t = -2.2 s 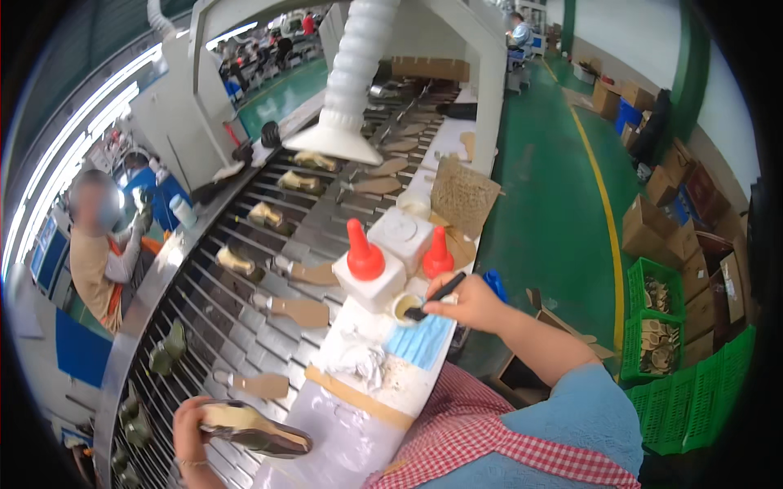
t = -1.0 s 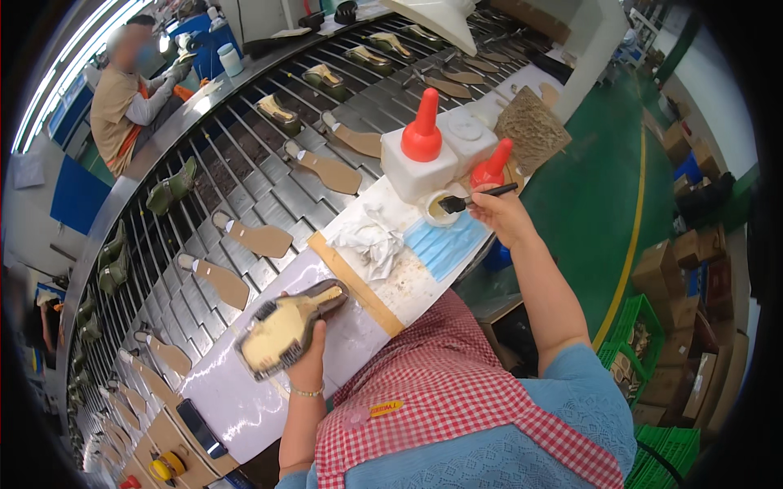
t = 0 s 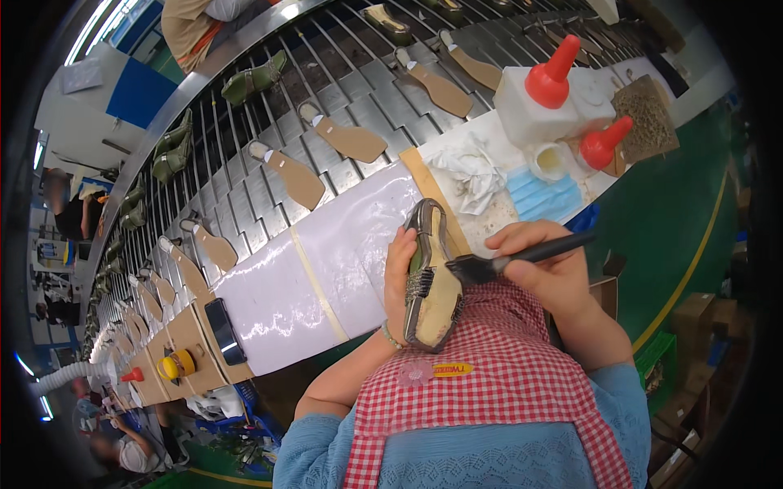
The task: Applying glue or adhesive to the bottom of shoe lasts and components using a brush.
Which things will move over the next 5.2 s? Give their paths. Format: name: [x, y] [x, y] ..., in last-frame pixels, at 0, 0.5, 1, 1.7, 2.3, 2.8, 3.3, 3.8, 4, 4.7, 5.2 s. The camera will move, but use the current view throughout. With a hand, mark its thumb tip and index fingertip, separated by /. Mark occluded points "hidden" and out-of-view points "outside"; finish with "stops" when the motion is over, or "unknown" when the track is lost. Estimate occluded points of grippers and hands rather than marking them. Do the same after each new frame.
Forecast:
black glue brush: [520, 257] [486, 305] [482, 309] [490, 272] [487, 284] [498, 281] [564, 170] [577, 182] [560, 177] [474, 328] [464, 357]
green shoe last with metallic upper: [429, 276] [426, 278] [419, 278] [422, 286] [424, 294] [428, 295] [393, 288] [374, 282] [373, 282] [398, 291] [398, 301]
left hand: [450, 279]/[410, 239] [452, 285]/[408, 245] [442, 285]/[397, 244] [426, 319]/[439, 273] [429, 331]/[444, 284] [429, 333]/[445, 285] [380, 306]/[398, 273] [355, 294]/[378, 260] [348, 279]/[381, 259] [376, 270]/[400, 251] [379, 281]/[400, 265]
right hand: [509, 270]/[509, 249] [465, 313]/[470, 297] [459, 321]/[462, 305] [465, 278]/[471, 257] [464, 294]/[473, 277] [472, 301]/[478, 282] [555, 177]/[565, 167] [578, 175]/[575, 173] [581, 176]/[571, 186] [457, 343]/[458, 324] [440, 366]/[444, 353]

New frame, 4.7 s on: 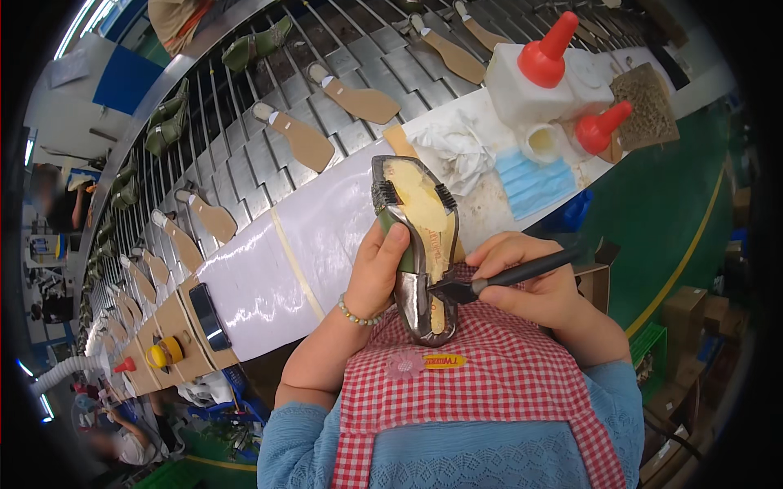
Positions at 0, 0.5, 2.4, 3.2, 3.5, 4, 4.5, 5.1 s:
black glue brush: [504, 278] [497, 308] [440, 260] [475, 233] [494, 199] [485, 152] [476, 152] [560, 151]
green shoe last with metallic upper: [418, 247] [419, 258] [365, 291] [281, 197] [257, 3] [327, 5] [335, 12] [335, 12]
green shoe last with metallic upper: [256, 44] [256, 44] [256, 44] [256, 44] [256, 44] [256, 44] [266, 48] [207, 165]
left hand: [398, 223]/[417, 208] [402, 234]/[419, 221] [401, 305]/[350, 263] [263, 202]/[274, 179] [284, 38]/[273, 24] [312, 22]/[308, 11] [261, 69]/[253, 57] [169, 175]/[190, 149]
right hand: [487, 295]/[488, 273] [471, 321]/[477, 305] [418, 268]/[422, 257] [456, 242]/[459, 226] [479, 212]/[482, 198] [472, 163]/[473, 149] [468, 162]/[470, 150] [554, 160]/[563, 149]

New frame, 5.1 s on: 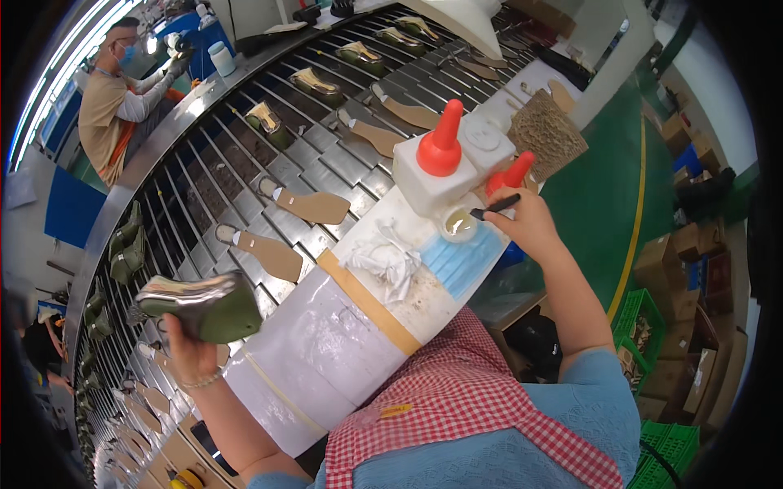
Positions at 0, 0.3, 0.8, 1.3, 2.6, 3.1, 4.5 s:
black glue brush: [495, 207] [478, 221] [497, 217] [500, 224] [447, 360] [419, 399] [470, 234]
green shoe last with metallic upper: [202, 306] [253, 355] [317, 363] [366, 377] [316, 381] [364, 400] [317, 397]
left hand: [163, 316]/[173, 287] [255, 361]/[236, 330] [359, 359]/[313, 328] [377, 369]/[340, 348] [328, 402]/[322, 344] [351, 436]/[377, 369] [274, 411]/[324, 361]
right hand: [493, 216]/[498, 204] [478, 232]/[480, 220] [494, 219]/[493, 213] [522, 222]/[510, 225] [446, 372]/[443, 351] [402, 410]/[400, 393] [466, 245]/[471, 232]

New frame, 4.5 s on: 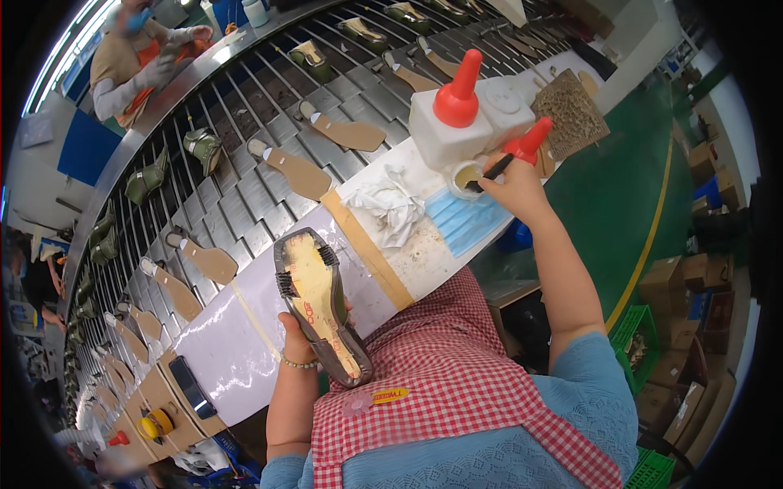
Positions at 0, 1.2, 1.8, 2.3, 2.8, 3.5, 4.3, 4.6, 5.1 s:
black glue brush: [491, 172] [423, 332] [425, 362] [421, 370] [413, 282] [383, 303] [375, 304] [401, 285] [410, 226]
green shoe last with metallic upper: [321, 306] [364, 313] [369, 320] [360, 323] [325, 346] [328, 354] [308, 353] [225, 271] [226, 85]
left hand: [272, 315]/[332, 278] [318, 295]/[377, 288] [320, 311]/[381, 297] [312, 313]/[367, 298] [334, 332]/[307, 329] [342, 345]/[307, 343] [331, 350]/[287, 332] [185, 280]/[212, 235] [232, 92]/[227, 79]
right hand: [486, 182]/[491, 171] [414, 350]/[408, 333] [412, 381]/[407, 367] [409, 386]/[404, 375] [406, 291]/[403, 276] [369, 313]/[367, 303] [362, 322]/[360, 309] [394, 297]/[388, 280] [405, 238]/[404, 226]

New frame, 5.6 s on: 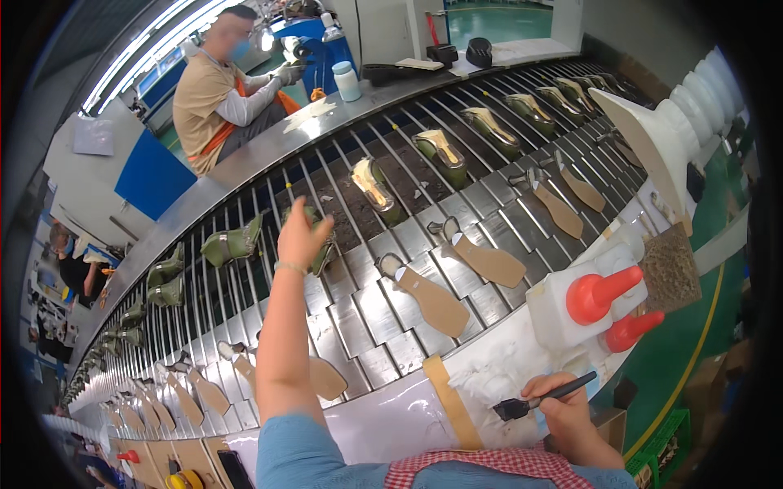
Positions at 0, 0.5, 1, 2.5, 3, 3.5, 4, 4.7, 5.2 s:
black glue brush: [546, 395] [583, 396] [594, 361] [546, 479] outside outside outside outside [593, 416]
green shoe last with metallic upper: [318, 241] [273, 253] [339, 442] [425, 488] outside outside outside outside outside
left hand: [335, 220]/[305, 198] [238, 246]/[239, 238] [300, 397]/[304, 396] [443, 484]/[404, 467] outside/[409, 479] outside/[405, 478] outside outside outside/[408, 486]
right hand: [541, 406]/[538, 393] [578, 403]/[582, 387] [589, 370]/[598, 359] [547, 482]/[546, 470] outside outside outside outside [579, 421]/[589, 410]

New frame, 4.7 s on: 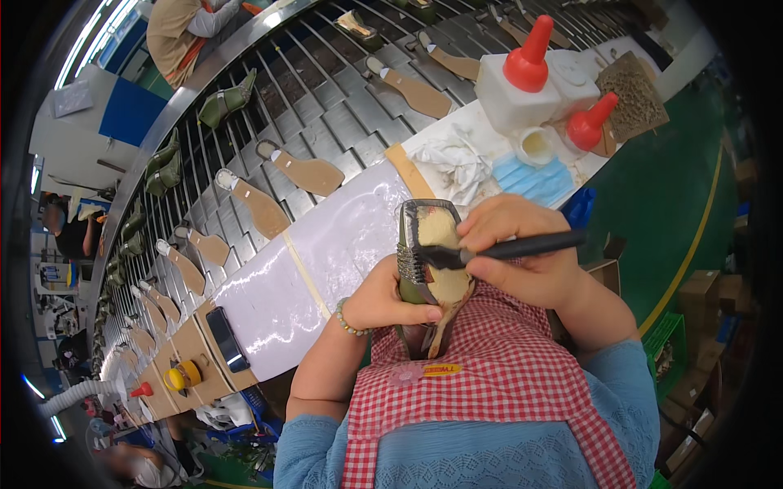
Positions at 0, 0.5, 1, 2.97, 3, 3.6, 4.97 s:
black glue brush: [504, 249] [582, 147] [561, 145] [465, 339] [464, 341] [451, 261] [418, 263]
green shoe last with metallic upper: [432, 275] [408, 275] [387, 273] [398, 286] [396, 286] [357, 315] [304, 286]
left hand: [439, 314]/[447, 267] [395, 289]/[412, 263] [367, 281]/[387, 249] [375, 267]/[400, 251] [375, 267]/[400, 251] [393, 323]/[347, 283] [324, 297]/[317, 264]
right hand: [474, 264]/[481, 247] [568, 151]/[575, 142] [551, 151]/[555, 145] [445, 346]/[448, 331] [445, 349]/[448, 334] [433, 271]/[434, 255] [406, 276]/[407, 261]

